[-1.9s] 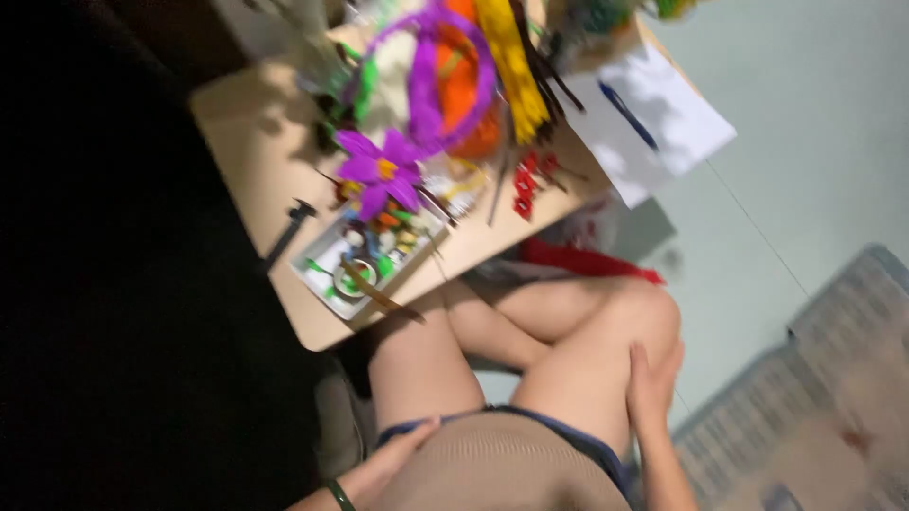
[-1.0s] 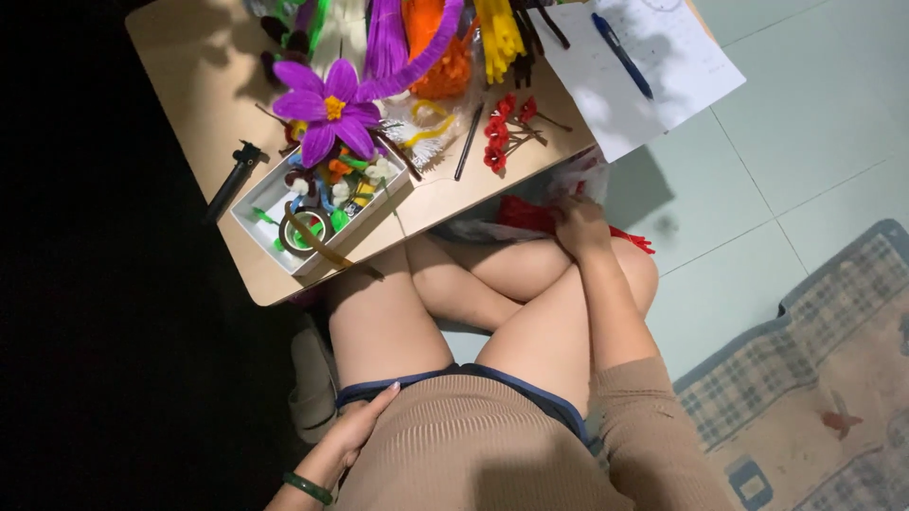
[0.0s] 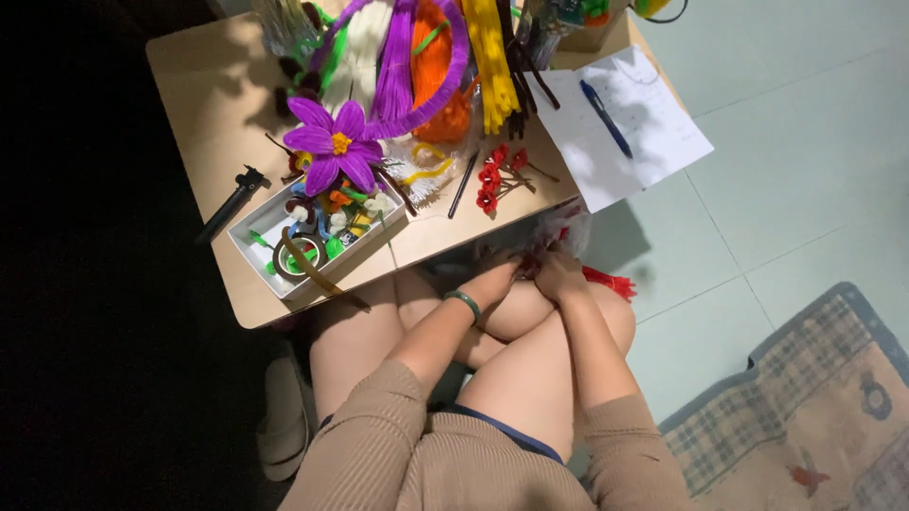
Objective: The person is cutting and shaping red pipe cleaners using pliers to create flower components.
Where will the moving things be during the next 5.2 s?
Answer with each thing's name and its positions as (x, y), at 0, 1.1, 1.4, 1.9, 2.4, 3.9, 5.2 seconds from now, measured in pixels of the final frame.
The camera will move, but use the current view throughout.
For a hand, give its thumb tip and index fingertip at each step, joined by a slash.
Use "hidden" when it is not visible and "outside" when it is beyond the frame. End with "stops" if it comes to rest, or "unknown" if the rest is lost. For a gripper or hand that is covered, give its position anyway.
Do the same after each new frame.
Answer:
red pipe cleaner: hidden (524, 348) (548, 334) (552, 379) (506, 347) (529, 377) (493, 363)
bundle of red pipe cleaners: (571, 273) (559, 284) (562, 282) (536, 280) stops
left hand: (519, 273)/(525, 262) (559, 336)/(580, 296) (589, 302)/(598, 294) (520, 314)/(558, 324) (482, 364)/(495, 369) (463, 348)/(461, 333) (499, 343)/(497, 339)
right hand: (527, 266)/(533, 256) (500, 365)/(493, 354) (517, 348)/(512, 337) (574, 321)/(553, 315) (608, 291)/(565, 309) (570, 319)/(552, 323) (498, 361)/(488, 365)

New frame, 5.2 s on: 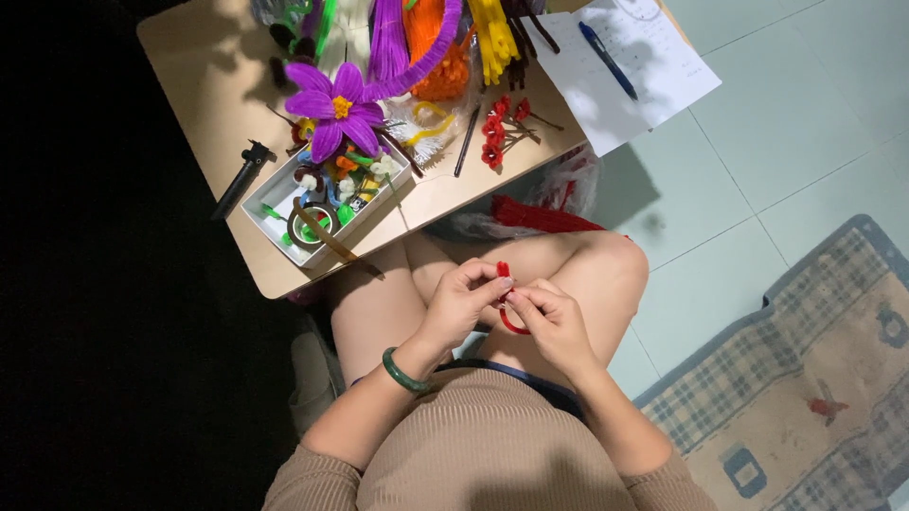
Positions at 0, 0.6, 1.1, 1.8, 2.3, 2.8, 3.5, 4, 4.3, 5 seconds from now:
red pipe cleaner: (507, 301) (485, 280) (474, 277) (518, 291) (524, 295) (519, 300) (518, 284) (517, 286) (493, 271) (498, 274)
left hand: (511, 281)/(510, 278) (460, 244)/(463, 247) (453, 239)/(453, 248) (505, 274)/(506, 275) (521, 295)/(520, 297) (522, 301)/(531, 307) (521, 298)/(515, 307) (515, 298)/(512, 306) (497, 260)/(506, 265) (506, 261)/(518, 268)
right hand: (512, 299)/(502, 304) (516, 291)/(504, 283) (505, 293)/(496, 289) (538, 282)/(546, 255) (535, 282)/(551, 248) (529, 286)/(546, 247) (509, 288)/(518, 277) (515, 288)/(515, 288) (527, 277)/(524, 266) (526, 277)/(515, 285)

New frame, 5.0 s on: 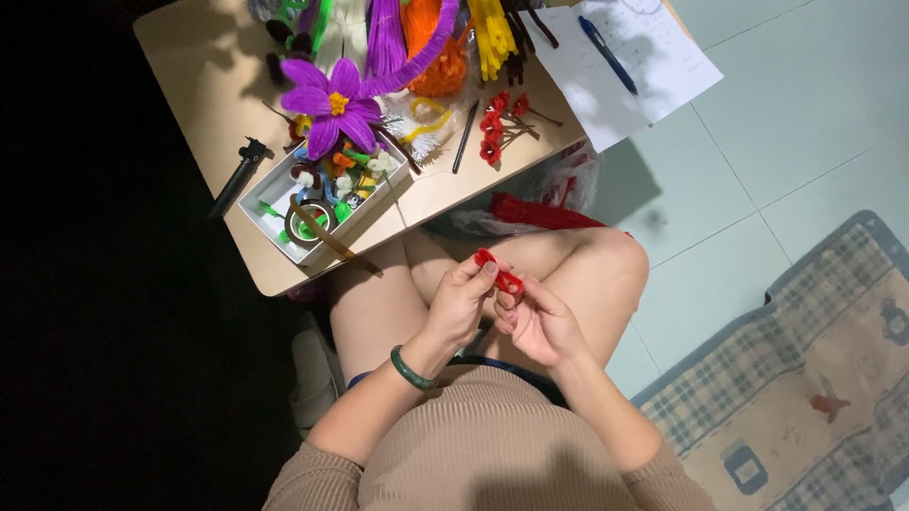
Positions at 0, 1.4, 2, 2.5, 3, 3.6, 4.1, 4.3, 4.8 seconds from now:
red pipe cleaner: (498, 274) (502, 274) (515, 284) (486, 270) (473, 261) (462, 262) (471, 270) stops
red-handled cutting pliers: hidden (663, 293) hidden hidden (617, 293) (509, 318) stops
left hand: (506, 261)/(519, 268) (506, 265)/(516, 275) (517, 273)/(527, 274) (496, 264)/(501, 257) (487, 261)/(484, 255) (475, 268)/(472, 271) (476, 281)/(480, 275) (473, 285)/(487, 266) (470, 282)/(487, 264)
right hand: (527, 277)/(516, 285) (521, 297)/(525, 288) (647, 285)/(648, 287) (632, 300)/(647, 306) (638, 289)/(608, 303) (537, 325)/(501, 339) (542, 325)/(500, 326) stops

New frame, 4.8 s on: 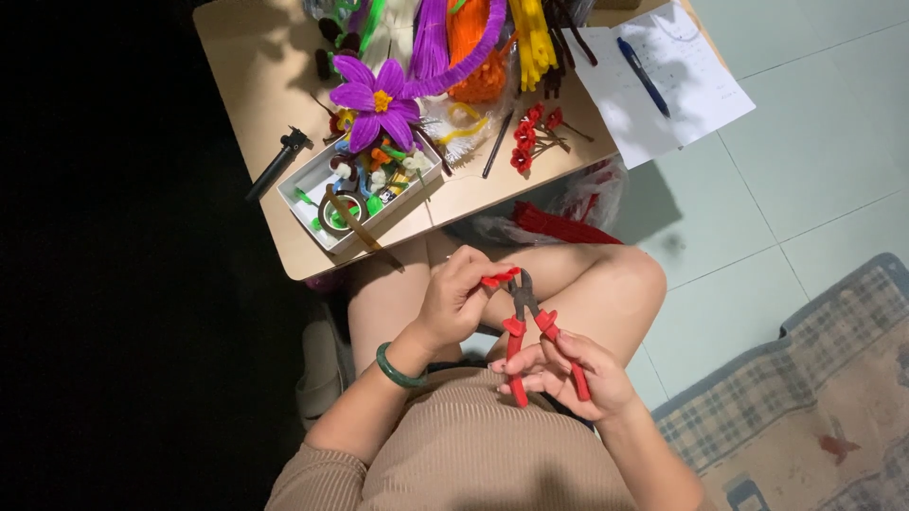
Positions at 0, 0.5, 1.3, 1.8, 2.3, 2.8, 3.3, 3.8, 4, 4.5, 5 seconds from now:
red pipe cleaner: (498, 278) (495, 278) (490, 276) (490, 278) (493, 281) (492, 275) (481, 259) (476, 252) (481, 252) (479, 254) (489, 264)
red-handled cutting pliers: (531, 325) (532, 324) (527, 322) (526, 323) (525, 328) (524, 323) (554, 306) (542, 327) (537, 327) (534, 322) (529, 325)
left hand: (491, 287)/(510, 269) (486, 284)/(503, 274) (481, 282)/(498, 271) (482, 285)/(499, 272) (485, 284)/(501, 274) (483, 282)/(496, 272) (483, 265)/(486, 266) (477, 250)/(487, 239) (481, 255)/(483, 225) (473, 249)/(484, 244) (485, 250)/(486, 256)
right hand: (562, 335)/(519, 338) (563, 334)/(524, 344) (555, 330)/(525, 342) (554, 329)/(512, 333) (548, 328)/(523, 355) (556, 327)/(553, 365) (583, 322)/(575, 364) (556, 354)/(523, 351) (554, 340)/(523, 362) (549, 335)/(520, 350) (546, 337)/(513, 349)

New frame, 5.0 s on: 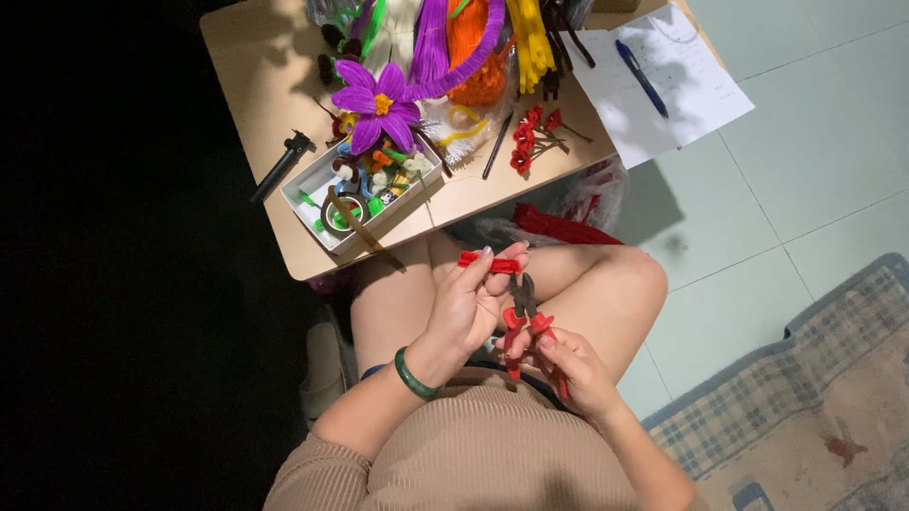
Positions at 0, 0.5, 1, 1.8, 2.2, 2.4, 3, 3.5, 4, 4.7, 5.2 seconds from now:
red pipe cleaner: (489, 264) (490, 265) (491, 269) (486, 276) (485, 278) (471, 269) (502, 293) (522, 298) (523, 310) (526, 310) (534, 330)
red-handled cutting pliers: (528, 324) (529, 327) (530, 331) (530, 340) (531, 343) (531, 344) (572, 279) (577, 277) (564, 283) (564, 288) (567, 276)
left hand: (485, 250)/(486, 256) (488, 253)/(486, 258) (489, 263)/(505, 258) (506, 283)/(504, 267) (504, 288)/(507, 282) (490, 275)/(490, 269) (520, 293)/(529, 275) (530, 310)/(526, 281) (528, 317)/(525, 290) (517, 302)/(525, 296) (534, 326)/(541, 307)
right hand: (545, 336)/(513, 348) (552, 337)/(512, 348) (551, 341)/(521, 358) (552, 356)/(521, 372) (551, 359)/(519, 374) (547, 364)/(524, 375) (538, 295)/(548, 271) (536, 294)/(551, 267) (533, 304)/(537, 275) (537, 314)/(537, 276) (541, 305)/(535, 270)

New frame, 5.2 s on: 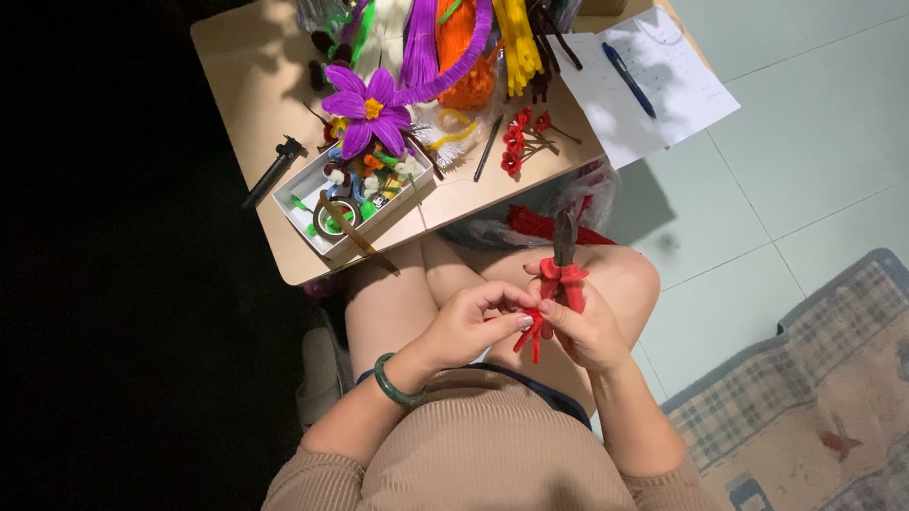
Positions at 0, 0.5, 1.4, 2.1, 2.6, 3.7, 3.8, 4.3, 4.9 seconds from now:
red pipe cleaner: (530, 328) (499, 263) (503, 276) (497, 304) (507, 290) (514, 290) stops
red-handled cutting pliers: (562, 274) (560, 302) (524, 324) (522, 341) (530, 332) (537, 331) (538, 331) (529, 329) (524, 331)
left hand: (530, 324)/(537, 305) (496, 269)/(492, 247) (501, 280)/(505, 255) (489, 317)/(496, 311) (507, 298)/(506, 300) (506, 290)/(521, 286) (509, 290)/(525, 286) (500, 285)/(513, 287) (497, 286)/(516, 287)
right hand: (537, 303)/(530, 268) (558, 318)/(547, 310) (551, 326)/(557, 371) (550, 340)/(508, 363) (559, 332)/(513, 365) (555, 332)/(544, 367) (553, 330)/(549, 367) (531, 339)/(516, 328) (520, 327)/(500, 343)

